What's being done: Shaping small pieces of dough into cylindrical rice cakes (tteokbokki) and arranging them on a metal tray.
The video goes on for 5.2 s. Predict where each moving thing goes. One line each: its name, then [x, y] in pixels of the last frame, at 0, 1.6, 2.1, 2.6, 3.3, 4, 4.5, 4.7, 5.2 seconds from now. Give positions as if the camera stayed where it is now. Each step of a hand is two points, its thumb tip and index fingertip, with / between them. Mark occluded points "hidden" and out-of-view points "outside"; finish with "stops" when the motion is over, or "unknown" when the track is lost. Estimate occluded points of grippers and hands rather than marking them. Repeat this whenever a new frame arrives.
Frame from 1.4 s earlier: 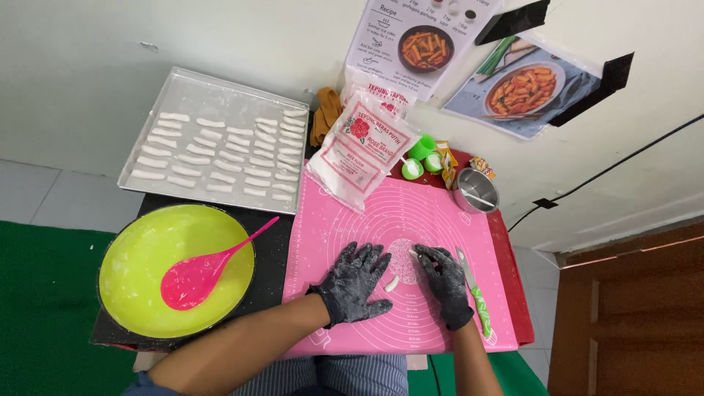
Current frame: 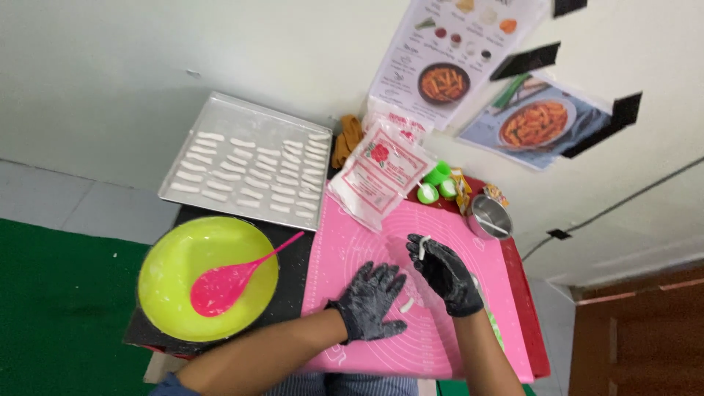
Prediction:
small white dough cylinder: [422, 247] [292, 135] [293, 135] stops
right hand: [436, 253]/[423, 239] [292, 135]/[288, 131] [302, 129]/[294, 129] [319, 124]/[308, 116] [422, 283]/[410, 270] [421, 305]/[408, 297] [384, 286]/[380, 253] [393, 304]/[391, 268] [385, 269]/[383, 238]

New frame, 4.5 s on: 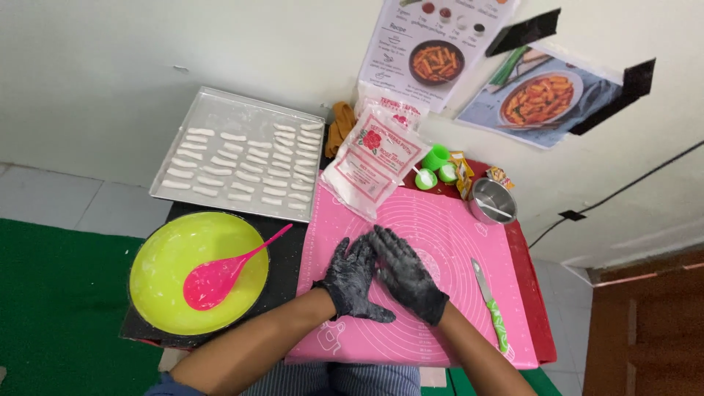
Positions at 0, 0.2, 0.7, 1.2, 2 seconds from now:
right hand: [375, 269]/[370, 237] [382, 287]/[380, 251] [376, 252]/[373, 222] [380, 226]/[389, 202] [375, 253]/[386, 220]

